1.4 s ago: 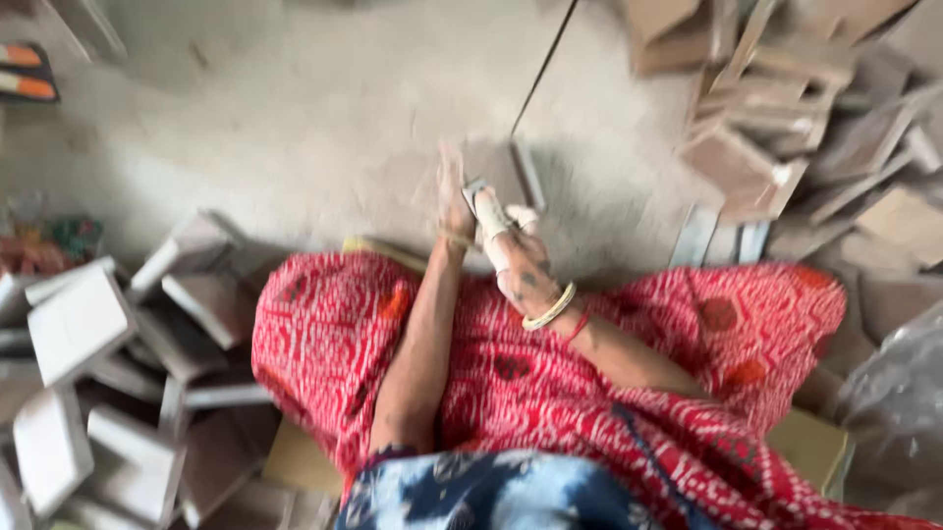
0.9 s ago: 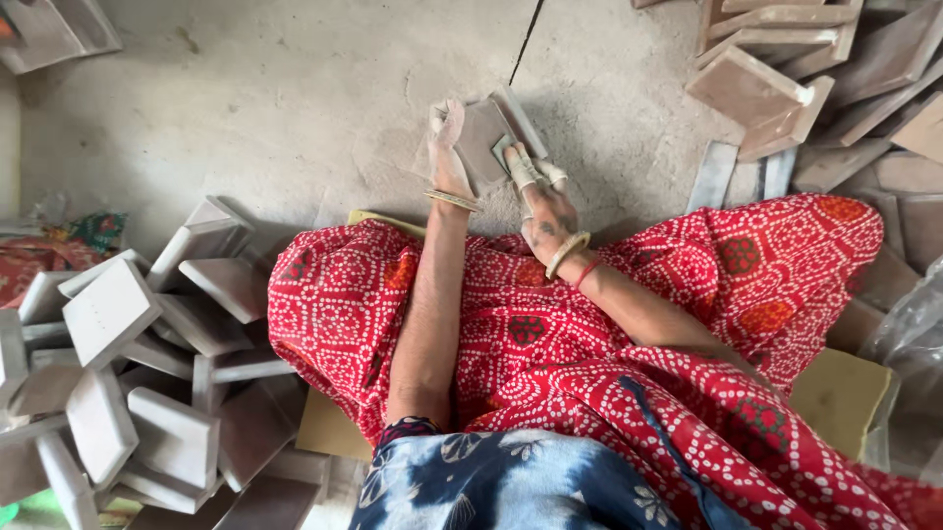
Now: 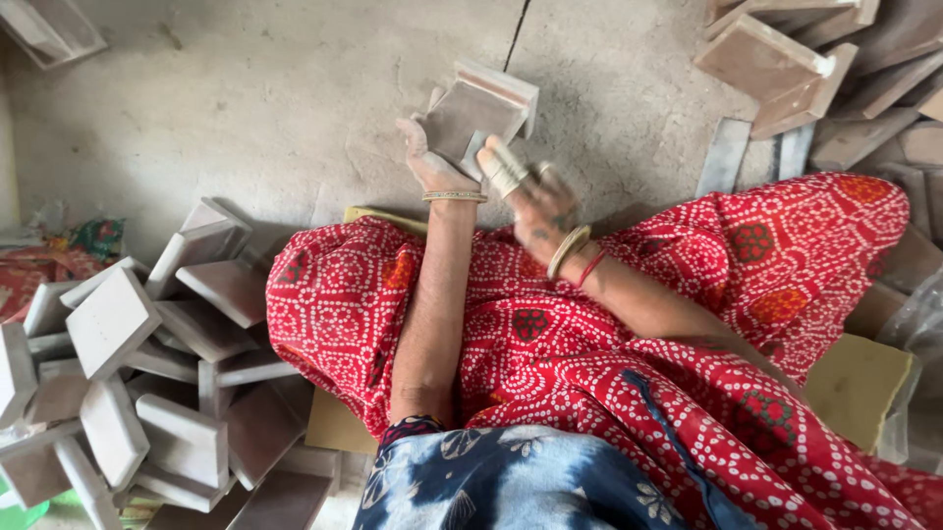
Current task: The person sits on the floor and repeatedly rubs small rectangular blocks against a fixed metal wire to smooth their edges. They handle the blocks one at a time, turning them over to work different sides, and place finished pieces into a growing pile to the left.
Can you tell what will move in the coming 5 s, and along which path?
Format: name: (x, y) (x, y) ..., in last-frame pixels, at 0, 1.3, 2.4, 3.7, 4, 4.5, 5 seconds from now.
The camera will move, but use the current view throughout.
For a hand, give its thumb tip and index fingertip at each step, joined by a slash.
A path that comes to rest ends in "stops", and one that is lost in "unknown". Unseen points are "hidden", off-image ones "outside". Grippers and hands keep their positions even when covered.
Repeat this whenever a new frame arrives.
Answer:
dusty grey-brown T-shaped block: (477, 118) (503, 123) (498, 128) (504, 105) (505, 111) (515, 108) (525, 133)
small grey sanding pad: (477, 152) (507, 170) (507, 155) (525, 86) (519, 93) (542, 84) (568, 103)
left hand: (401, 119)/(433, 103) (425, 117)/(470, 96) (444, 120)/(453, 107) (521, 164)/(511, 93) (512, 169)/(507, 108) (509, 135)/(506, 100) (544, 152)/(531, 121)
right hand: (529, 193)/(498, 158) (556, 211)/(524, 177) (539, 204)/(528, 191) (533, 141)/(532, 118) (548, 137)/(534, 132) (565, 119)/(559, 98) (584, 126)/(578, 103)

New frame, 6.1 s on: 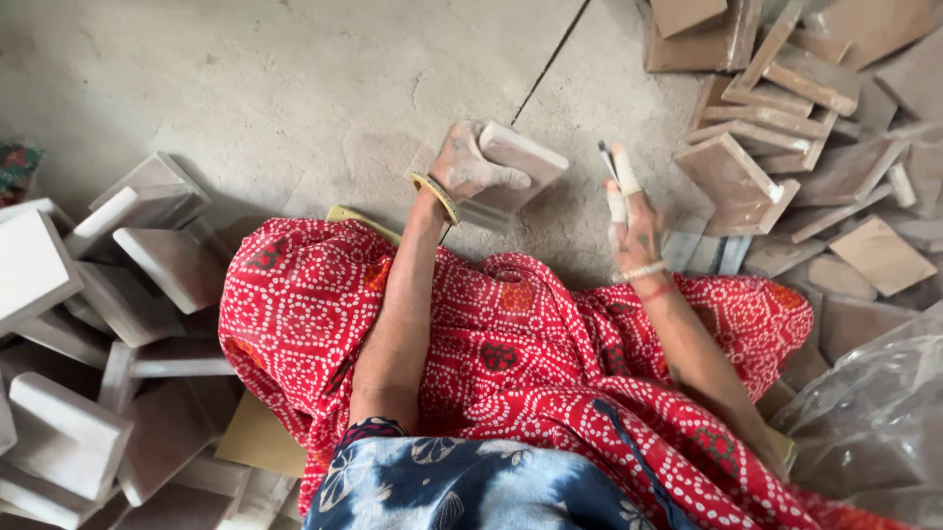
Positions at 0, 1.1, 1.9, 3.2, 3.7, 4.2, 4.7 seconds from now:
dusty grey-brown T-shaped block: (514, 166) (511, 171) (473, 198) (479, 141) (500, 137) (491, 154) (463, 145)
small grey sanding pad: (609, 160) (556, 135) (477, 129) (557, 199) (551, 209) (526, 210) (497, 178)
left hand: (525, 184)/(517, 145) (517, 123)/(514, 114) (494, 176)/(494, 123) (484, 139)/(472, 132) (502, 148)/(463, 92) (492, 160)/(484, 104) (468, 138)/(445, 95)
right hand: (609, 190)/(606, 177) (567, 163)/(566, 130) (513, 168)/(492, 145) (572, 200)/(556, 191) (564, 201)/(555, 206) (534, 213)/(520, 203) (496, 176)/(504, 190)

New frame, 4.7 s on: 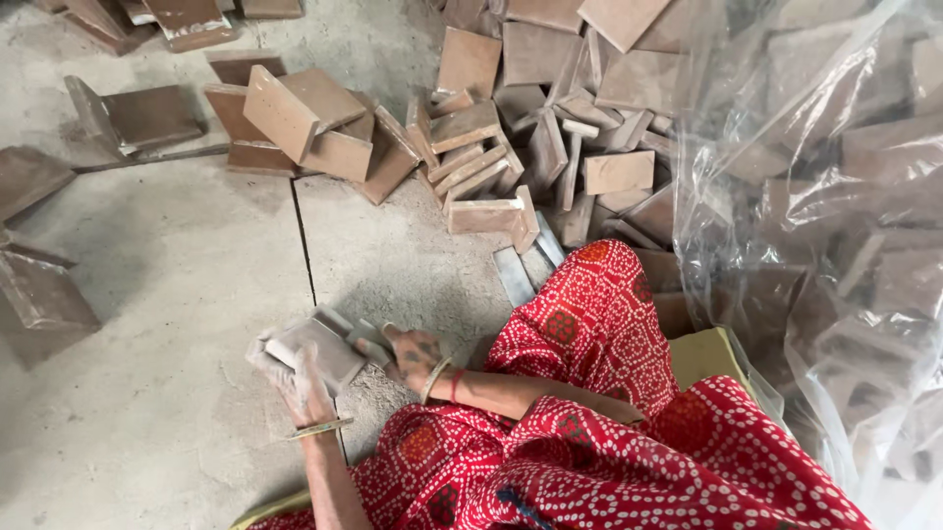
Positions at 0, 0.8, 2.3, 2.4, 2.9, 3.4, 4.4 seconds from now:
dusty grey-brown T-shaped block: (320, 350) (345, 338) (333, 362) (330, 365) (330, 356) (331, 352) (332, 342)
small grey sanding pad: (370, 342) (345, 288) (365, 319) (341, 307) (363, 311) (381, 312) (411, 330)
left hand: (316, 345)/(275, 332) (358, 335)/(324, 315) (325, 345)/(301, 354) (326, 347)/(307, 353) (326, 341)/(303, 351) (320, 336)/(302, 346) (339, 356)/(318, 355)
right hand: (365, 343)/(385, 342) (355, 305)/(374, 303) (382, 316)/(376, 297) (358, 304)/(342, 280) (372, 308)/(375, 300) (395, 312)/(383, 298) (405, 309)/(405, 319)

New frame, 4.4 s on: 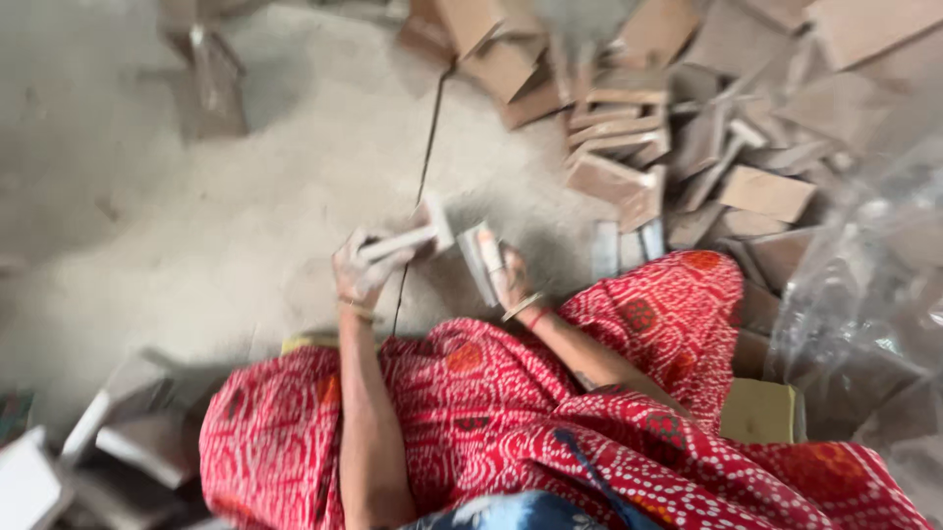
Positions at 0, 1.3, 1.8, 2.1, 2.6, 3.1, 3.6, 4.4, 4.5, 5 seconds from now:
dusty grey-brown T-shaped block: (413, 238) (431, 241) (428, 234) (436, 230) (414, 265) (426, 269) (432, 262) (447, 249) (449, 249) (441, 250)
small grey sanding pad: (480, 262) (458, 214) (494, 283) (517, 260) (482, 260) (443, 210) (440, 199) (475, 222) (462, 212) (469, 234)
left hand: (413, 253)/(396, 244) (442, 243)/(418, 243) (429, 248)/(412, 238) (418, 261)/(422, 247) (405, 250)/(355, 243) (418, 252)/(380, 258) (415, 247)/(385, 251) (443, 222)/(439, 222) stops
right hand: (484, 240)/(478, 250) (472, 211)/(467, 195) (493, 279)/(501, 271) (521, 245)/(521, 252) (485, 251)/(497, 260) (469, 220)/(461, 204) (468, 207)/(465, 195) (471, 233)/(485, 227) (469, 228)/(480, 221) (484, 274)/(472, 252)

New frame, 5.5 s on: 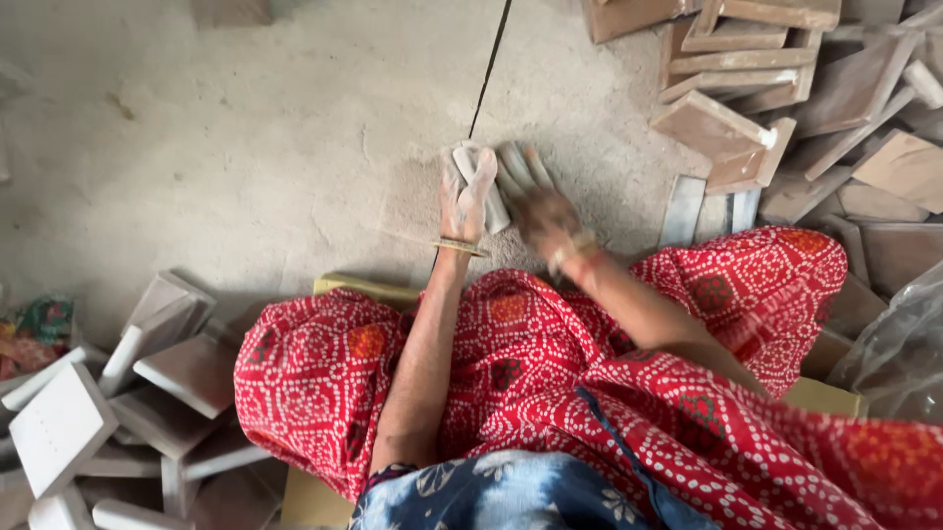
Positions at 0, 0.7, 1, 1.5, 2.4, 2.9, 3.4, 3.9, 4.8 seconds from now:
dusty grey-brown T-shaped block: (488, 185) (490, 184) (490, 187) (491, 188) (480, 194) (489, 189) (480, 193) (487, 152) (122, 407)
small grey sanding pad: (516, 165) (517, 168) (522, 184) (524, 187) (519, 166) (553, 202) (528, 144) (547, 171) (561, 138)
left hand: (495, 152)/(484, 148) (501, 155)/(484, 153) (500, 155)/(485, 150) (501, 163)/(482, 152) (482, 197)/(465, 165) (472, 189)/(458, 156) (477, 191)/(462, 157) (471, 127)/(447, 124) (147, 432)/(105, 452)
right hand: (513, 210)/(490, 172) (527, 205)/(493, 171) (527, 203)/(496, 169) (513, 203)/(496, 173) (513, 205)/(512, 176) (544, 226)/(547, 192) (525, 178)/(519, 154) (554, 206)/(539, 186) (554, 165)/(543, 150)

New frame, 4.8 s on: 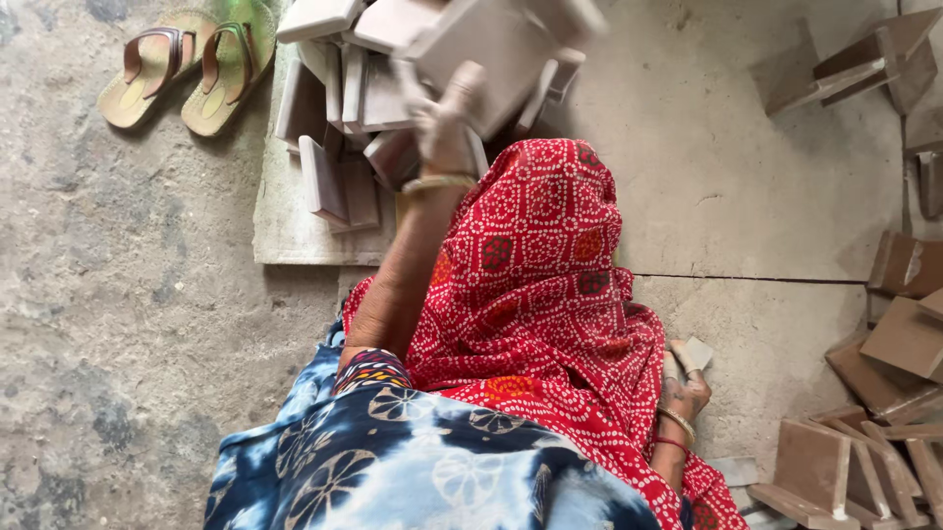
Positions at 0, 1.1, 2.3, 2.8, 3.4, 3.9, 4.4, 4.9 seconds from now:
dusty grey-brown T-shaped block: (486, 52) (354, 36) hidden hidden hidden hidden hidden hidden
small grey sanding pad: (694, 355) (667, 365) (648, 342) (651, 348) (650, 351) (658, 347) (661, 368) (694, 313)
brown T-shaped block: (939, 328) (939, 328) outside (857, 243) (880, 232) (736, 253) (680, 283) (677, 296)
left hand: (474, 74)/(432, 41) (631, 200)/(627, 200) (928, 283)/(935, 258) (776, 246)/(825, 202) (836, 250)/(824, 194) (714, 239)/(715, 219) (658, 277)/(668, 266) (660, 317)/(675, 303)
right hand: (667, 355)/(677, 342) (655, 354)/(677, 351) (632, 329)/(641, 325) (631, 335)/(640, 329) (632, 338)/(639, 332) (642, 337)/(654, 331) (647, 359)/(676, 369) (687, 348)/(709, 330)

